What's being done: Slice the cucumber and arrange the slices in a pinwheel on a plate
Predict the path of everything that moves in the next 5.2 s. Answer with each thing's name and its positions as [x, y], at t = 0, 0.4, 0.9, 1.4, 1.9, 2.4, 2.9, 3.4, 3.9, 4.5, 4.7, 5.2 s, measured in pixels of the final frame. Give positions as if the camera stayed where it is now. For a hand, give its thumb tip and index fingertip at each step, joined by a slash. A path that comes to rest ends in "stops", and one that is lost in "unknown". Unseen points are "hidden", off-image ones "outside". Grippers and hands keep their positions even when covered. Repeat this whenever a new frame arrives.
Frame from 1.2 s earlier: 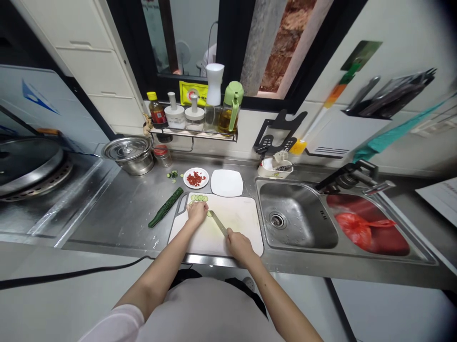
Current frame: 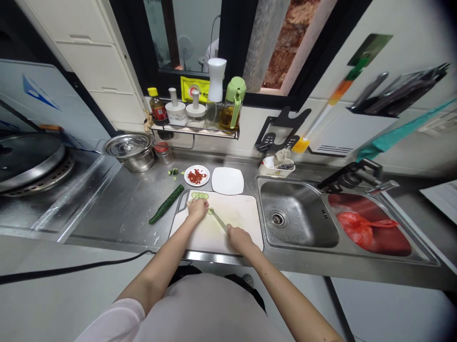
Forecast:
kitchen knife: [219, 220] [219, 220] [220, 222] [223, 225] [237, 222] [237, 221] [237, 221] [237, 221] [236, 221] [236, 220] [236, 220] [225, 224]
cucumber slice: [211, 211] [211, 210] [211, 211] [211, 212] [211, 211] [210, 223] [192, 211] stops
cucumber slice: [206, 196] [206, 196] [206, 196] [206, 196] [206, 196] [206, 196] [206, 196] [206, 196] [206, 196] [209, 200] [214, 211] [214, 214]
left hand: [206, 207]/[208, 207] [206, 206]/[208, 207] [206, 207]/[208, 207] [205, 206]/[208, 207] [209, 210]/[209, 209] [206, 220]/[207, 220] [188, 210]/[190, 209] [188, 211]/[190, 209] [202, 199]/[202, 194] [205, 199]/[208, 197] [210, 208]/[213, 206] [209, 208]/[211, 208]
right hand: [234, 234]/[228, 231] [232, 234]/[228, 232] [232, 235]/[228, 232] [237, 241]/[233, 239] [244, 235]/[244, 235] [244, 234]/[244, 234] [244, 234]/[243, 234] [244, 234]/[243, 234] [243, 235]/[243, 235] [244, 235]/[243, 235] [244, 236]/[243, 235] [236, 238]/[234, 238]

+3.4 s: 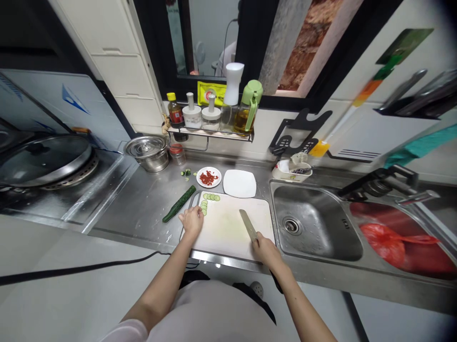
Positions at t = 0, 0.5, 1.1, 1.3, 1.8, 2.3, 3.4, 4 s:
kitchen knife: [248, 225] [248, 225] [248, 225] [247, 225] [237, 227] stops
cucumber slice: [217, 198] [217, 198] [220, 202] [225, 213] [225, 217] stops
left hand: [199, 212]/[202, 211] [214, 201]/[214, 196] [217, 201]/[220, 200] [222, 210]/[224, 209] stops
right hand: [256, 239]/[255, 240] [256, 240]/[254, 240] [256, 241]/[255, 240] [256, 241]/[255, 240] [248, 243]/[246, 242] [245, 242]/[243, 241] stops

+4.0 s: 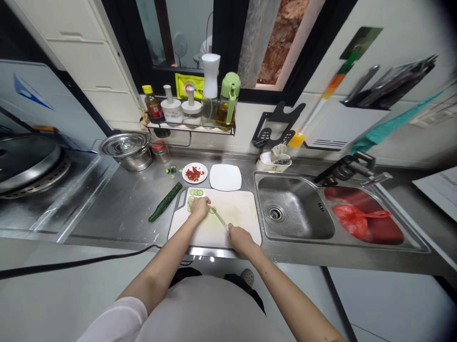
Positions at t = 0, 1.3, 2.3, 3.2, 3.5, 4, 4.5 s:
kitchen knife: [221, 219] [236, 213] stops
cucumber slice: [212, 211] [214, 211] [190, 210] hidden hidden hidden [190, 212]
cucumber slice: [200, 193] [200, 193] [200, 193] [200, 193] [201, 193] [202, 192] [216, 212]
left hand: [209, 205]/[210, 204] [210, 208]/[212, 207] [186, 211]/[188, 209] [200, 192]/[200, 190] [199, 193]/[200, 190] [198, 193]/[201, 189] [212, 210]/[215, 208]
right hand: [234, 233]/[229, 231] [242, 225]/[242, 224] stops

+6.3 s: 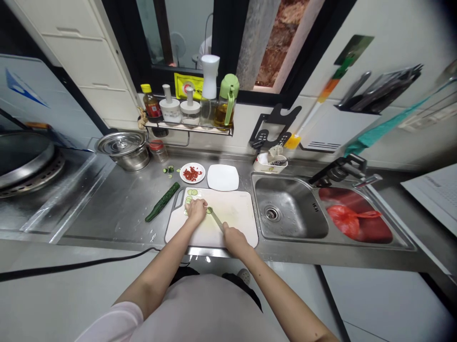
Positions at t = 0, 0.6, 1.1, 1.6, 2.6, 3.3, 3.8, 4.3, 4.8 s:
kitchen knife: [217, 219] [216, 219] [219, 222] [219, 223] [233, 212] stops
cucumber slice: [209, 210] [208, 210] [209, 211] [210, 211] [211, 215] [187, 218] [187, 215] hidden hidden
left hand: [205, 206]/[207, 206] [205, 206]/[207, 206] [205, 207]/[207, 206] [205, 206]/[208, 206] [207, 213]/[209, 211] [183, 217]/[185, 213] [183, 214]/[185, 211] [190, 194]/[190, 189] [194, 192]/[195, 189]
right hand: [229, 235]/[224, 230] [228, 235]/[223, 229] [231, 239]/[226, 232] [233, 241]/[227, 233] [240, 224]/[239, 222] [239, 225]/[237, 223] stops

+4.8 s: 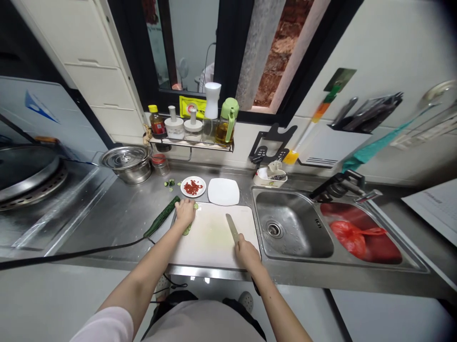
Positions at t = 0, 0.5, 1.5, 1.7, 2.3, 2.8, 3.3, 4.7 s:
kitchen knife: [233, 228] [232, 228] [216, 236] stops
cucumber slice: [196, 206] [208, 223] stops
left hand: [194, 206]/[195, 203] [204, 220]/[206, 220] stops
right hand: [239, 244]/[237, 240] [239, 244]/[237, 240] [228, 252]/[225, 249] [230, 252]/[225, 247] [229, 252]/[224, 246] [232, 257]/[227, 252] [229, 252]/[224, 247] [229, 251]/[224, 247]

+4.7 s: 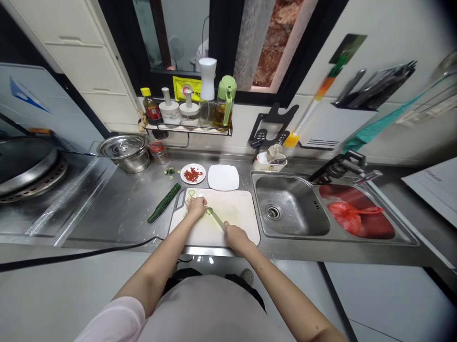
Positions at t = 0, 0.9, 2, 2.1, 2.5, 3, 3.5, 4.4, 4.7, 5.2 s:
kitchen knife: [218, 220] [238, 211] [233, 209] [234, 209] [234, 210] [234, 210] [233, 209] [219, 218] stops
cucumber slice: [209, 211] [211, 211] [188, 217] [188, 217] [188, 218] [187, 219] [187, 219] hidden hidden hidden
cucumber slice: [191, 193] [191, 193] [191, 193] [191, 193] [191, 193] [192, 191] [202, 197] [210, 210] stops
left hand: [207, 206]/[206, 205] [209, 210]/[209, 208] [184, 216]/[185, 213] [184, 217]/[185, 214] [189, 201]/[187, 196] [191, 193]/[190, 190] [198, 196]/[199, 194] [207, 206]/[206, 204] stops
right hand: [230, 232]/[226, 229] [244, 222]/[243, 220] [240, 221]/[239, 219] [241, 221]/[239, 219] [241, 221]/[239, 220] [240, 221]/[239, 219] [241, 222]/[239, 220] [228, 230]/[227, 230] stops

